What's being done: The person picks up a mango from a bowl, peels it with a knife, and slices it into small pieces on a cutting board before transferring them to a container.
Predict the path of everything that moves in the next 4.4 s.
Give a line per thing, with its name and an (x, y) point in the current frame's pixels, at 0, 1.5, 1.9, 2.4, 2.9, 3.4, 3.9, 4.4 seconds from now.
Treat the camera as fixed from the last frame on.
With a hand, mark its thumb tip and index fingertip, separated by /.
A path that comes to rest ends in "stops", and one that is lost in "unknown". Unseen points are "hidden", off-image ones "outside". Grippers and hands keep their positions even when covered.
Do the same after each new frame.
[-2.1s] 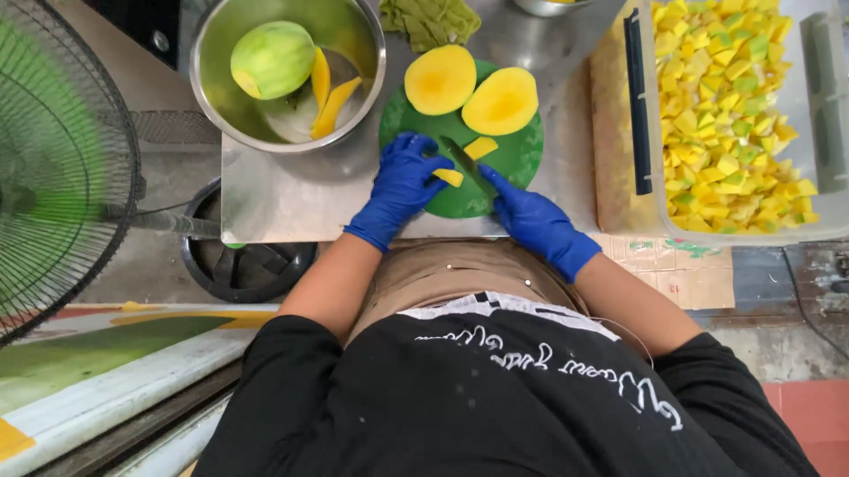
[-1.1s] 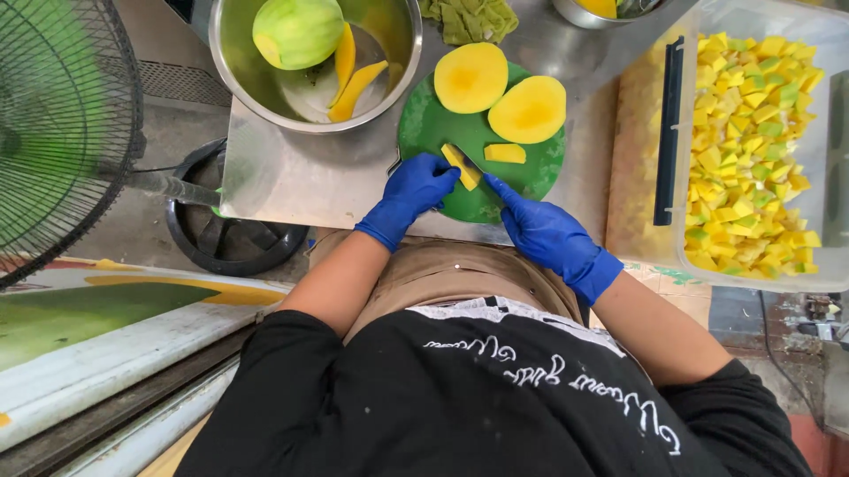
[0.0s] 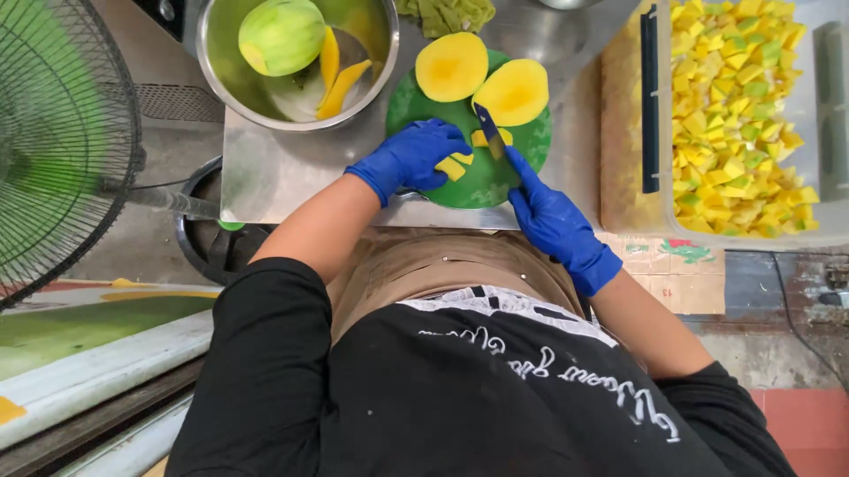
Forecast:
kitchen knife with black handle: (500, 148) (480, 166) (478, 152) (469, 150) (465, 160) (530, 212) (477, 186) (637, 186)
thick mango strip: (452, 164) (451, 151) (453, 152) (452, 148) (454, 148) (460, 147) (453, 135) (643, 97)
left hand: (442, 179)/(467, 152) (452, 170)/(446, 158) (446, 171)/(441, 155) (442, 169)/(437, 156) (435, 168)/(429, 162) (441, 160)/(432, 132) (467, 136)/(453, 120) (660, 110)/(655, 78)
right hand: (513, 196)/(513, 145) (502, 199)/(484, 158) (498, 189)/(482, 147) (493, 190)/(474, 149) (488, 197)/(463, 155) (537, 232)/(533, 192) (468, 195)/(469, 157) (623, 211)/(660, 169)

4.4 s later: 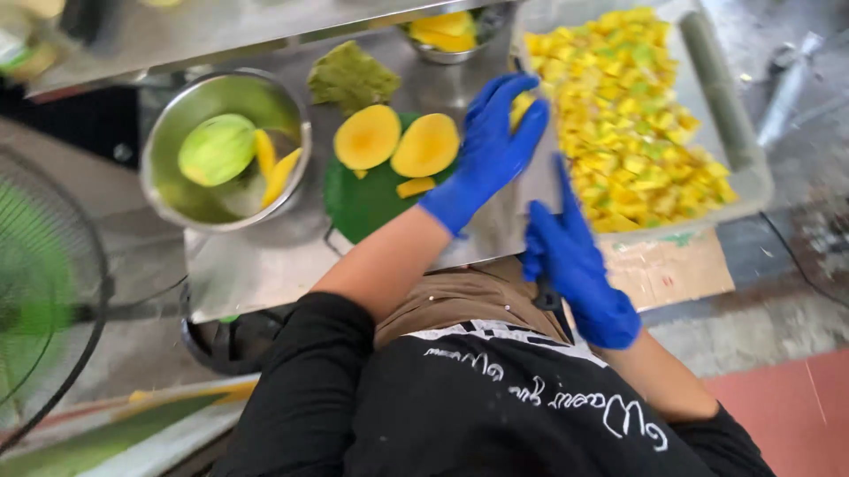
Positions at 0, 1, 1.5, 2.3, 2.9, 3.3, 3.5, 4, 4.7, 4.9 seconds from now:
kitchen knife with black handle: (541, 186) (729, 154) (838, 180) (509, 209) (448, 216) (410, 199) (407, 196) (404, 204) (397, 208) (396, 204)
short mango piece: (415, 187) (415, 187) (412, 178) (409, 167) (390, 200) (388, 191) (391, 197) stops
left hand: (541, 113)/(528, 87) (360, 175)/(353, 173) (549, 135)/(542, 111) (417, 180)/(395, 155) (395, 210)/(378, 199) (387, 212)/(378, 200) (389, 216)/(380, 205) stops
right hand: (533, 213)/(559, 164) (697, 201)/(762, 165) (770, 236)/outside (514, 251)/(523, 194) (466, 247)/(452, 201) (444, 231)/(415, 197) (442, 233)/(412, 198) (439, 233)/(407, 199) (430, 238)/(400, 203) (427, 236)/(401, 200)

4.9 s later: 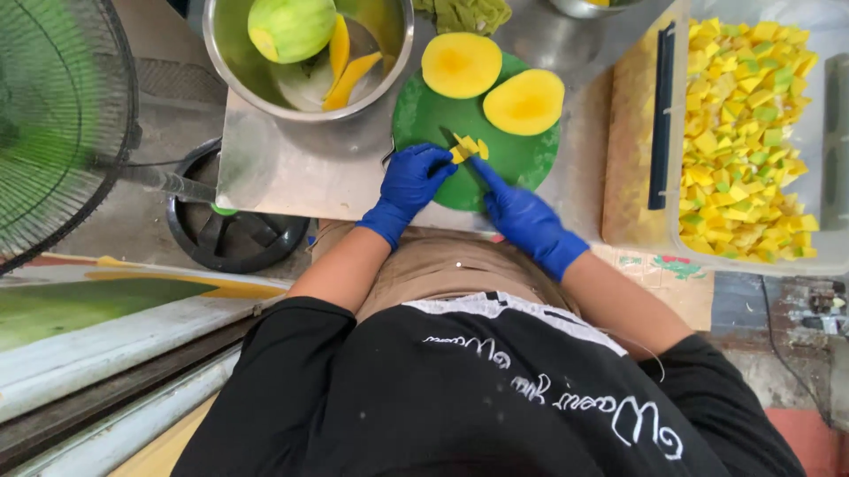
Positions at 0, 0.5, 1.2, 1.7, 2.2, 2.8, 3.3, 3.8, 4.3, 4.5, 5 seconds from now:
kitchen knife with black handle: (471, 159) (469, 162) (514, 189) (493, 173) (753, 177) (686, 191) (556, 186) (586, 194) (563, 182) (548, 176) (506, 166)
rounder yellow mango half: (462, 65) (462, 65) (462, 65) (462, 65) (462, 65) (459, 74) (461, 83) (467, 78) stops
short mango piece: (468, 150) (466, 146) (466, 140) (465, 136) (723, 114) hidden hidden hidden hidden hidden hidden
long curved mango slice: (350, 80) (350, 80) (350, 80) (350, 80) (350, 80) (350, 80) (350, 80) (412, 108) (467, 134) (488, 143) (459, 169)
left hand: (453, 165)/(448, 155) (453, 165)/(448, 161) (477, 154)/(450, 110) (481, 127)/(478, 117) (743, 125)/(757, 99) (455, 84)/(432, 35) (458, 98)/(457, 89) (374, 71)/(365, 58) (424, 93)/(427, 68) (481, 155)/(481, 127) (456, 209)/(436, 170)
right hand: (490, 201)/(478, 156) (495, 201)/(477, 157) (524, 211)/(524, 175) (491, 184)/(488, 151) (725, 219)/(767, 183) (672, 246)/(705, 198) (562, 222)/(577, 177) (585, 229)/(601, 192) (566, 218)/(577, 185) (553, 213)/(560, 175) (525, 205)/(513, 161)

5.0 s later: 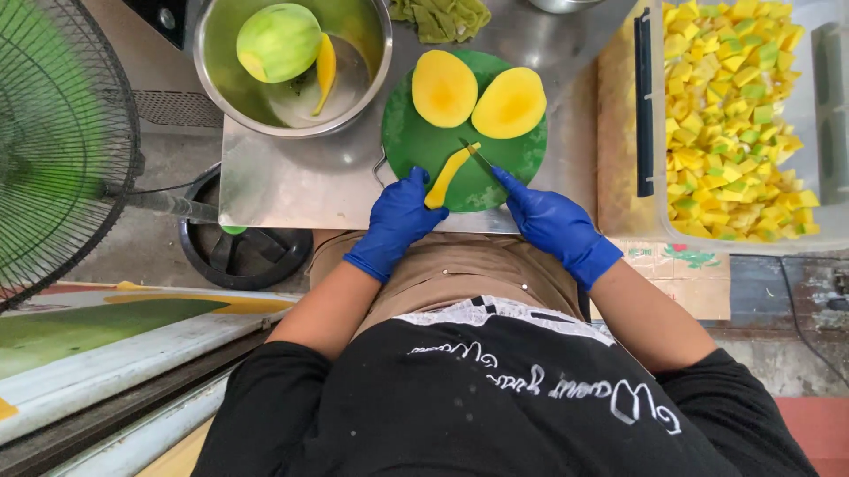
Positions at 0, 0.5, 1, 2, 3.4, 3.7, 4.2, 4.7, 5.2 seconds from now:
kitchen knife with black handle: (491, 168) (477, 161) (463, 184) (448, 186) (539, 185) (754, 176) (741, 223) (526, 191) (517, 190)
long curved mango slice: (448, 174) (449, 171) (448, 169) (448, 165) (516, 133) (777, 107) hidden hidden hidden
left hand: (447, 213)/(425, 176) (436, 197)/(424, 188) (434, 197)/(423, 190) (430, 197)/(414, 193) (511, 156)/(516, 106) (689, 156)/(719, 97) (477, 142)/(462, 116) (469, 147)/(476, 118) (491, 156)/(486, 130)
right hand: (511, 206)/(497, 163) (501, 211)/(488, 169) (492, 220)/(469, 181) (485, 229)/(462, 190) (542, 199)/(546, 157) (727, 238)/(757, 181) (725, 289)/(740, 240) (542, 214)/(539, 183) (537, 211)/(527, 182)

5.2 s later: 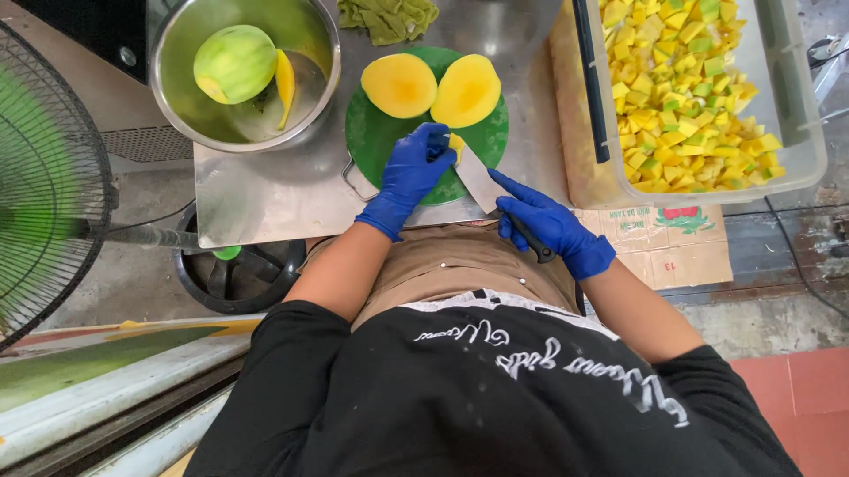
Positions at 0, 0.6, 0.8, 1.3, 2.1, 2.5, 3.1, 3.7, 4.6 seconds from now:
kitchen knife with black handle: (480, 183) (716, 158) (702, 181) (652, 194) (501, 201) (454, 178) (440, 172) (428, 157) (415, 183)
tapered mango slice: (284, 86) (284, 86) (290, 58) (333, 90) (418, 172) (413, 175) (415, 170) stops
left hand: (452, 153)/(443, 129) (292, 85)/(278, 80) (307, 82)/(295, 86) (318, 97)/(317, 84) (404, 173)/(400, 150) (410, 192)/(394, 163) (405, 186)/(393, 175) (401, 203)/(389, 207) (394, 205)/(382, 202)
right hand: (502, 201)/(490, 174) (696, 228)/(709, 184) (686, 248)/(700, 209) (646, 258)/(655, 218) (525, 248)/(517, 200) (483, 216)/(461, 173) (475, 209)/(446, 169) (465, 203)/(437, 163) (452, 215)/(421, 178)

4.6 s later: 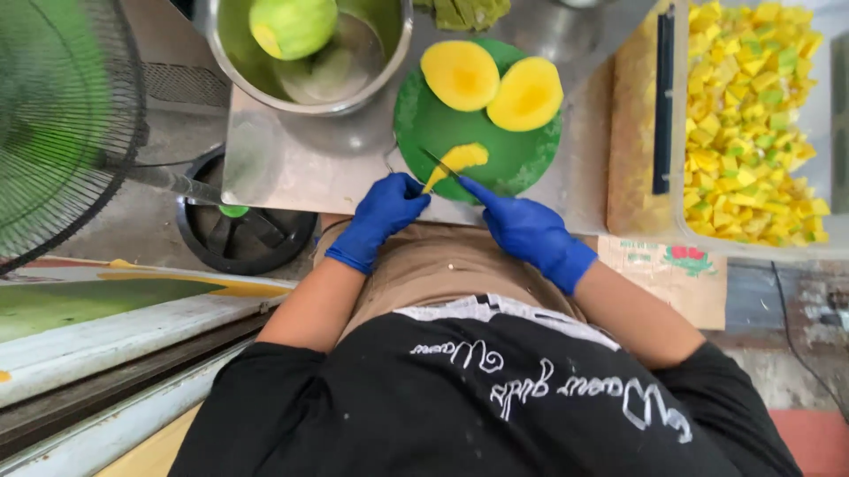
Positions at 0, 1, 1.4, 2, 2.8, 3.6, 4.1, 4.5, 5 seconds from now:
kitchen knife with black handle: (456, 176) (523, 184) (481, 183) (666, 125) (577, 180) (491, 189) (673, 148) (842, 152) (525, 151)
rounder yellow mango half: (460, 74) (460, 74) (460, 74) (460, 74) (460, 74) (460, 74) (463, 65) (459, 103) (463, 125)
tapered mango slice: (456, 160) (470, 156) (460, 140) (666, 56) hidden hidden hidden hidden hidden
small mango chunks: hidden hidden hidden hidden (486, 131) (463, 148) (668, 75) hidden hidden
left hand: (427, 194)/(414, 188) (438, 176)/(424, 128) (450, 169)/(443, 128) (643, 73)/(650, 26) (451, 135)/(447, 104) (461, 166)/(445, 145) (499, 106)/(496, 73) (457, 97)/(471, 68) (457, 129)/(446, 135)
right hand: (487, 214)/(464, 172) (530, 219)/(532, 177) (489, 205)/(485, 161) (661, 167)/(677, 110) (621, 234)/(611, 192) (512, 203)/(499, 178) (697, 193)/(695, 150) (829, 217)/(838, 172) (541, 189)/(543, 179)

